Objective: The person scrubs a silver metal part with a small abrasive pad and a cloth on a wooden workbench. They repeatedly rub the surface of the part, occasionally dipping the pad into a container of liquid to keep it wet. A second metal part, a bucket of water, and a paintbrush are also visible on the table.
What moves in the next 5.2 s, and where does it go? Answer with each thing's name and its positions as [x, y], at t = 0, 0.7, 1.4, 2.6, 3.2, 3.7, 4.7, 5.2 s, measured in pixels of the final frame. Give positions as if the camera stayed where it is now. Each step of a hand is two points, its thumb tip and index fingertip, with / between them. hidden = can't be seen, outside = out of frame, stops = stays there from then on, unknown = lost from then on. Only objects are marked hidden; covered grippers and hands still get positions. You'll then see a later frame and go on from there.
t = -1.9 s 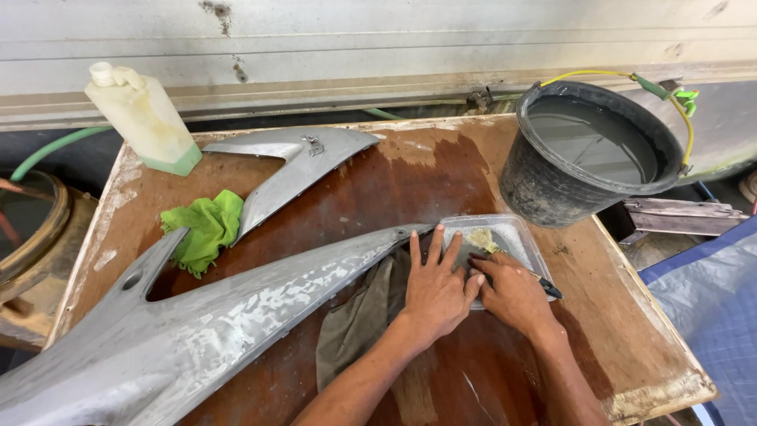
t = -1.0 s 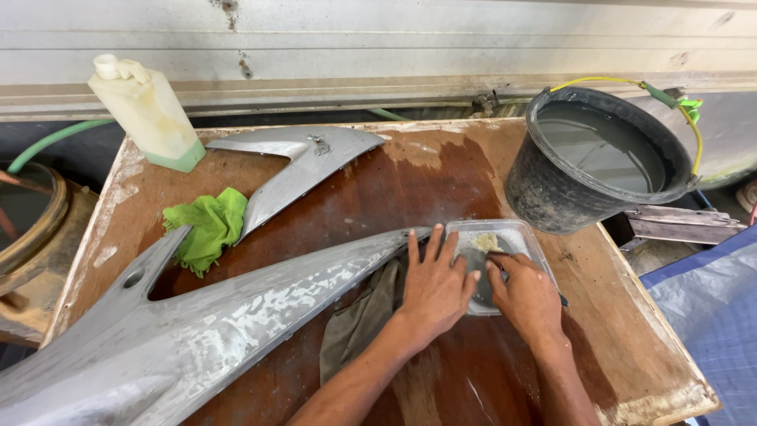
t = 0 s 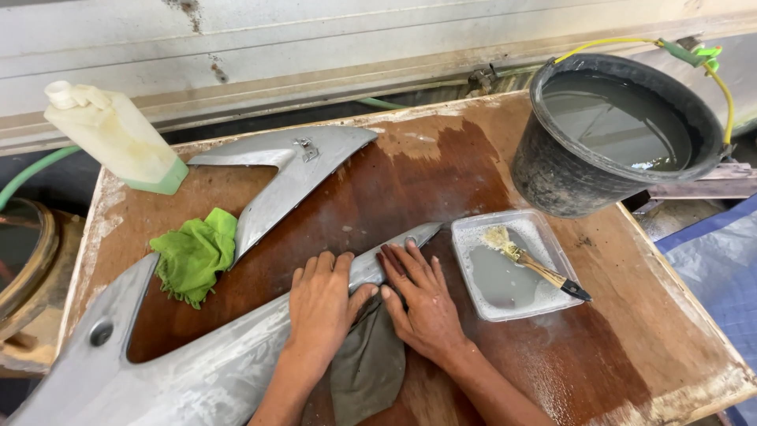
small dark red abrasive pad: [392, 259] [392, 257] [399, 255] [399, 259] [413, 252] [418, 250] [406, 254] [393, 260]
right hand: [385, 292]/[383, 254] [388, 289]/[384, 251] [395, 285]/[392, 249] [398, 287]/[392, 255] [406, 278]/[403, 248] [412, 274]/[409, 245] [402, 281]/[396, 251] [392, 287]/[383, 256]

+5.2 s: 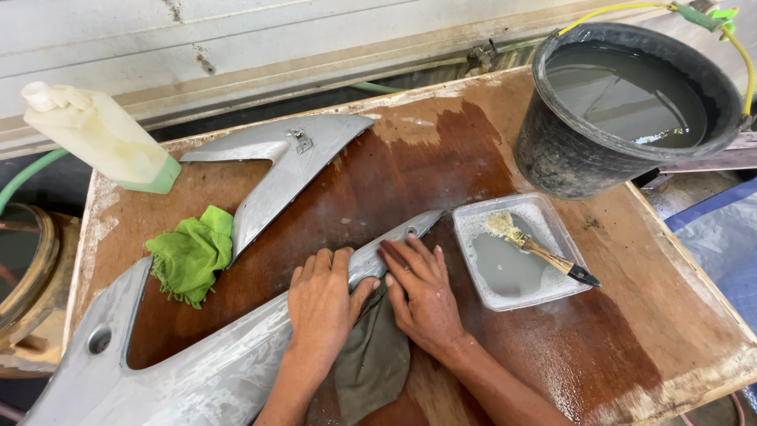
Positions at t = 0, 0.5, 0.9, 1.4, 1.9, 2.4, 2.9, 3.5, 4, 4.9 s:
small dark red abrasive pad: [392, 253] [396, 250] [389, 255] [403, 242] [391, 249] [388, 247] [401, 244] [413, 242] [413, 242] [429, 223]
right hand: [391, 281]/[382, 249] [393, 276]/[385, 247] [385, 283]/[377, 252] [396, 273]/[393, 236] [390, 286]/[382, 244] [389, 278]/[382, 245] [400, 274]/[392, 242] [408, 269]/[407, 238] [408, 267]/[409, 235] [415, 245]/[427, 216]

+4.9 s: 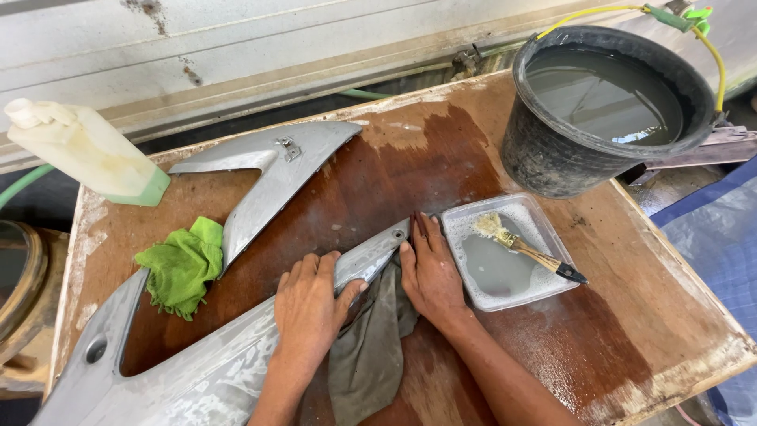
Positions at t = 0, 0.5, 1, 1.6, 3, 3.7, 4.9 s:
large silver fairing panel: [206, 374] [196, 377] [184, 383] [187, 375] stops
small dark red abrasive pad: [418, 226] [411, 229] [397, 237] [396, 233] [381, 246] [397, 241] [408, 239]
left hand: [360, 283]/[331, 255] [346, 291]/[319, 265] [328, 303]/[303, 276] [323, 293]/[304, 264] [349, 290]/[322, 266] stops
right hand: [405, 249]/[415, 219] [405, 255]/[407, 224] [400, 261]/[388, 235] [390, 273]/[387, 228] [369, 287]/[375, 241] [389, 278]/[394, 239] [395, 274]/[407, 233]

